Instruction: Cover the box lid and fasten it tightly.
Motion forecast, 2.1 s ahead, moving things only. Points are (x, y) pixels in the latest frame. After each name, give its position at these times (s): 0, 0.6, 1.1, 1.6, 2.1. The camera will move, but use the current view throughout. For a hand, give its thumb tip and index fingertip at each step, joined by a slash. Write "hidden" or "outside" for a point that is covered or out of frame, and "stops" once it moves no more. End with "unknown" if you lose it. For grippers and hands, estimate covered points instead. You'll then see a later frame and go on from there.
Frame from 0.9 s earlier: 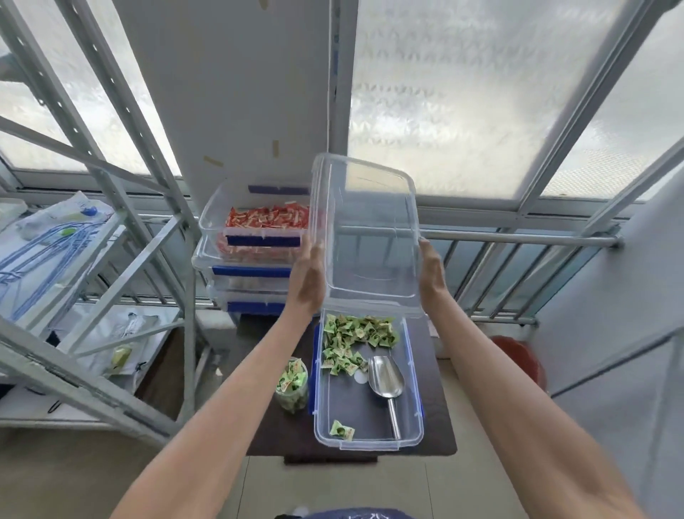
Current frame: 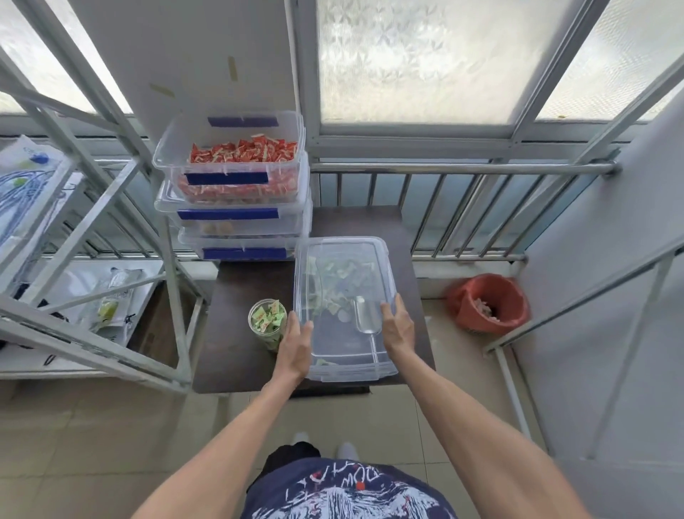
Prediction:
left hand: (309, 321)/(293, 311) (316, 326)/(294, 318) (321, 325)/(313, 308) (313, 325)/(314, 316) (320, 332)/(311, 318)
right hand: (383, 303)/(398, 294) (377, 317)/(397, 304) (364, 323)/(390, 302) (361, 320)/(391, 302) (364, 324)/(402, 311)

